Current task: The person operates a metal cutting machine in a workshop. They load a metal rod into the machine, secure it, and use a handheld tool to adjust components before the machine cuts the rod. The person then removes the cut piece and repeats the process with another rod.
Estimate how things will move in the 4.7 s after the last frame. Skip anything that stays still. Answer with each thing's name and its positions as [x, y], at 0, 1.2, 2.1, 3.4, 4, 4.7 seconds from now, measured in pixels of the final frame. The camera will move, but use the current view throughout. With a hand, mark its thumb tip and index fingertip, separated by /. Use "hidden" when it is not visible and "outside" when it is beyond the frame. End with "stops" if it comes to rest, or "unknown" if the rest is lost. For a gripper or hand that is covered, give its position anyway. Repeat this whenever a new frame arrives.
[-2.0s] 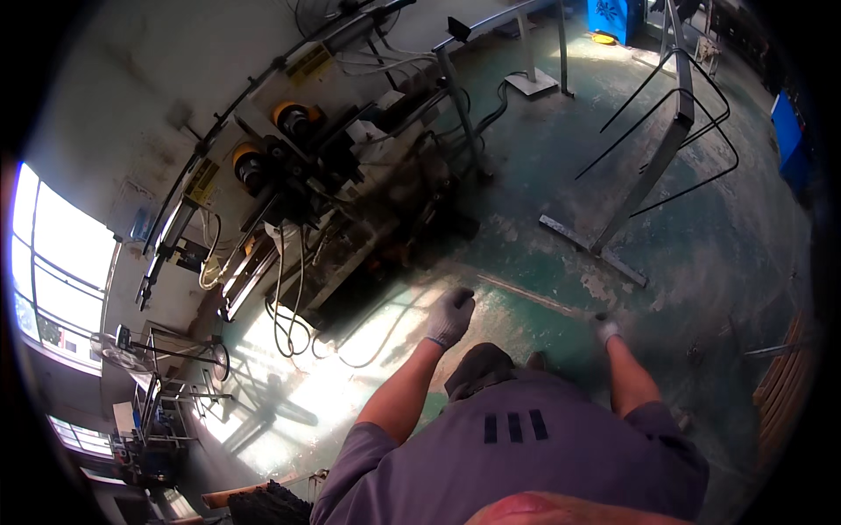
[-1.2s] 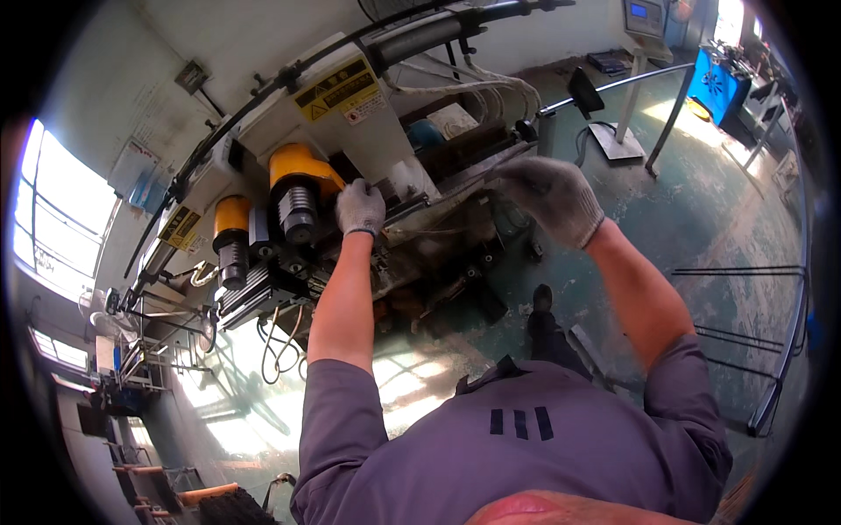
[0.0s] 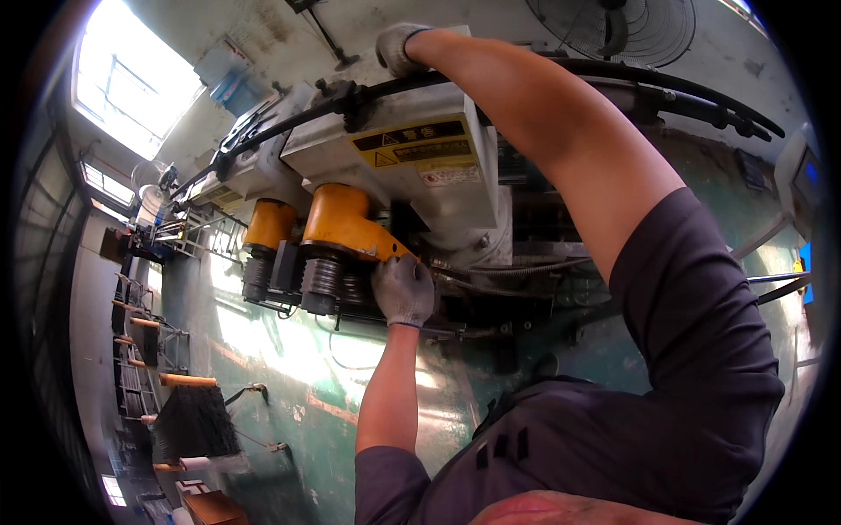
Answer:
small metal hex key: hidden [460, 15] [755, 264] [672, 255] hidden hidden
black metal stop plate: [717, 298] [717, 298] [717, 298] [704, 287] [710, 283] [712, 280]
left hand: [419, 265]/[416, 266] [414, 263]/[409, 265] [652, 308]/[647, 303] [694, 309]/[674, 286] [697, 301]/[683, 277] [700, 300]/[686, 275]
right hand: [398, 67]/[390, 64] [498, 20]/[479, 12] [761, 263]/[756, 260] [683, 272]/[680, 273] [689, 273]/[681, 268] [685, 281]/[685, 275]

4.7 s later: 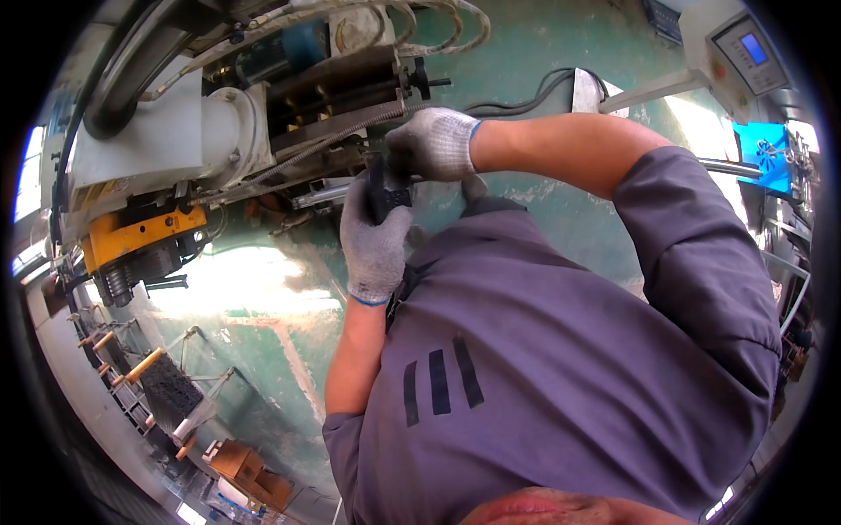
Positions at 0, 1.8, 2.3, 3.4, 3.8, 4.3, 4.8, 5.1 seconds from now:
right hand: [401, 169]/[405, 158] [386, 161]/[394, 152] stops

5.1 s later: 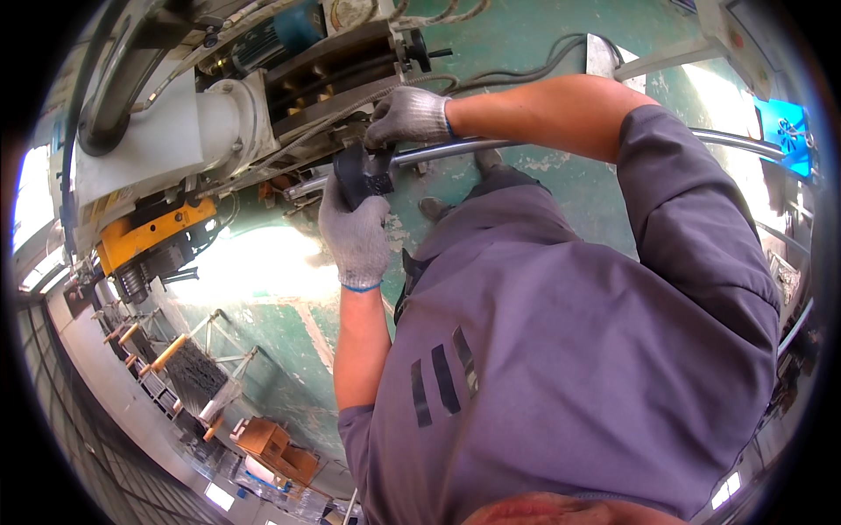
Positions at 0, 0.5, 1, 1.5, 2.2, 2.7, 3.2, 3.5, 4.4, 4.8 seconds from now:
small metal hex key: hidden hidden hidden hidden hidden hidden hidden [374, 127] [387, 98] [381, 126]
right hand: [371, 146]/[385, 138] [369, 144]/[386, 137] [371, 143]/[385, 136] [371, 143]/[384, 135] [373, 141]/[386, 136] [372, 143]/[388, 136] [372, 145]/[391, 134] [383, 132]/[392, 126] [392, 98]/[389, 92] [392, 130]/[385, 127]

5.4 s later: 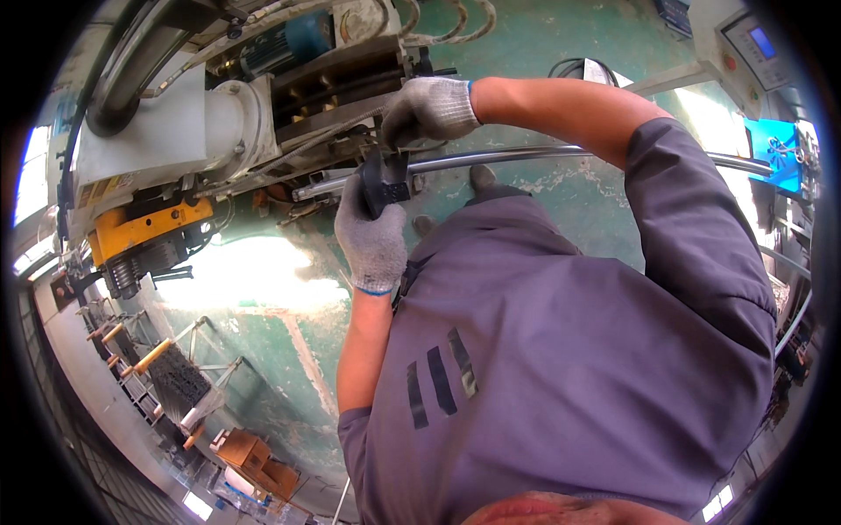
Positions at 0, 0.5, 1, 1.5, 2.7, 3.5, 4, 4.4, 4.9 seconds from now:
small metal hex key: [392, 144] [396, 146] [404, 132] [431, 33] hidden hidden hidden hidden hidden
L-shaped metal hex key: hidden hidden hidden hidden hidden [200, 343] [169, 337] [135, 313] [100, 273]
black metal stop plate: [380, 184] [381, 187] [377, 194] [273, 311] hidden [178, 348] hidden hidden hidden
left hand: [391, 204]/[380, 167] [390, 201]/[381, 170] [392, 201]/[380, 167] [395, 225]/[380, 193] [284, 323]/[289, 318] [197, 358]/[202, 351] [170, 344]/[173, 339] [135, 318]/[140, 315] [114, 294]/[116, 291]
right hand: [404, 141]/[391, 144] [402, 140]/[405, 128] [416, 137]/[426, 130] [440, 49]/[439, 49] unknown

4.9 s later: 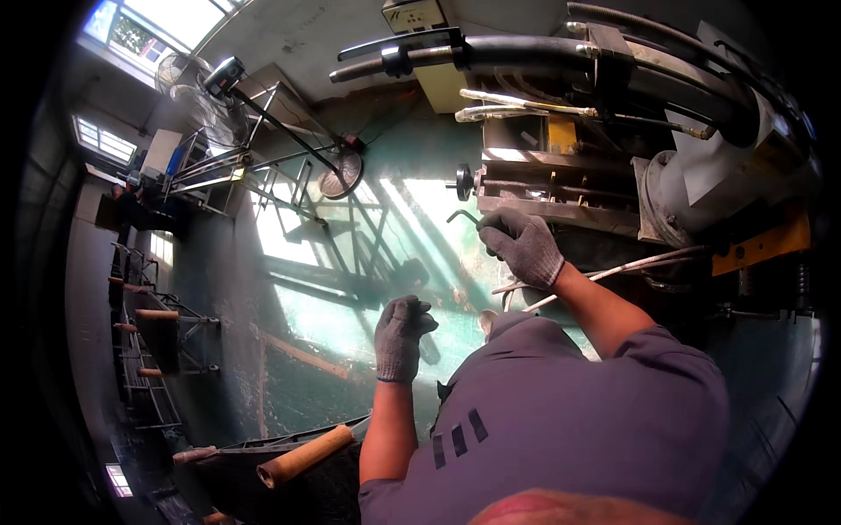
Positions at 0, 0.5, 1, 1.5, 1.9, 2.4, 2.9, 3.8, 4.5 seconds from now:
L-shaped metal hex key: [468, 217] [424, 74] [406, 59] [411, 57] [412, 54] [416, 55] [421, 56] hidden hidden
left hand: [410, 302]/[415, 299] [336, 137]/[358, 140] [374, 55]/[402, 64] [421, 50]/[446, 78] [425, 50]/[433, 66] [428, 51]/[448, 70] [425, 49]/[428, 65] [427, 49]/[431, 70] [426, 59]/[433, 75]
right hand: [484, 233]/[482, 232] [432, 98]/[434, 82] [413, 75]/[418, 59] [406, 72]/[421, 61] [405, 71]/[421, 64] [376, 63]/[390, 67] [415, 69]/[429, 59] [410, 65]/[422, 69] [406, 57]/[420, 62]

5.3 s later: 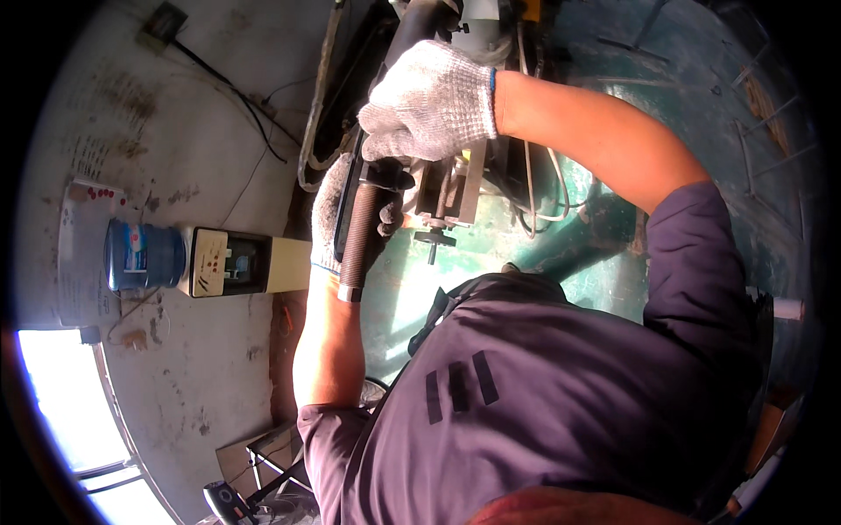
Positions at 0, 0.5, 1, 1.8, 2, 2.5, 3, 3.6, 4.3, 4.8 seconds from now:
L-shaped metal hex key: hidden hidden [360, 106] [397, 140] [407, 152] [447, 149] [425, 168] [390, 183] [388, 170] [401, 152]
black threaded stop collar: [385, 175] [389, 177] [388, 168] [386, 169] [385, 172] [383, 169] [364, 190] [348, 209] [359, 202] [368, 188]
left hand: [370, 164]/[392, 163] [371, 159]/[390, 153] [364, 158]/[394, 161] [347, 160]/[386, 155] [369, 169]/[400, 158] [343, 163]/[388, 161] [346, 184]/[376, 174] [371, 221]/[359, 201] [321, 217]/[364, 205] [369, 209]/[388, 197]
right hand: [375, 153]/[393, 126] [380, 145]/[392, 122] [371, 104]/[385, 91] [409, 152]/[409, 147] [402, 167]/[404, 156] [451, 156]/[438, 165] [408, 193]/[409, 186] [378, 216]/[385, 186] [370, 206]/[390, 181] [374, 187]/[402, 174]

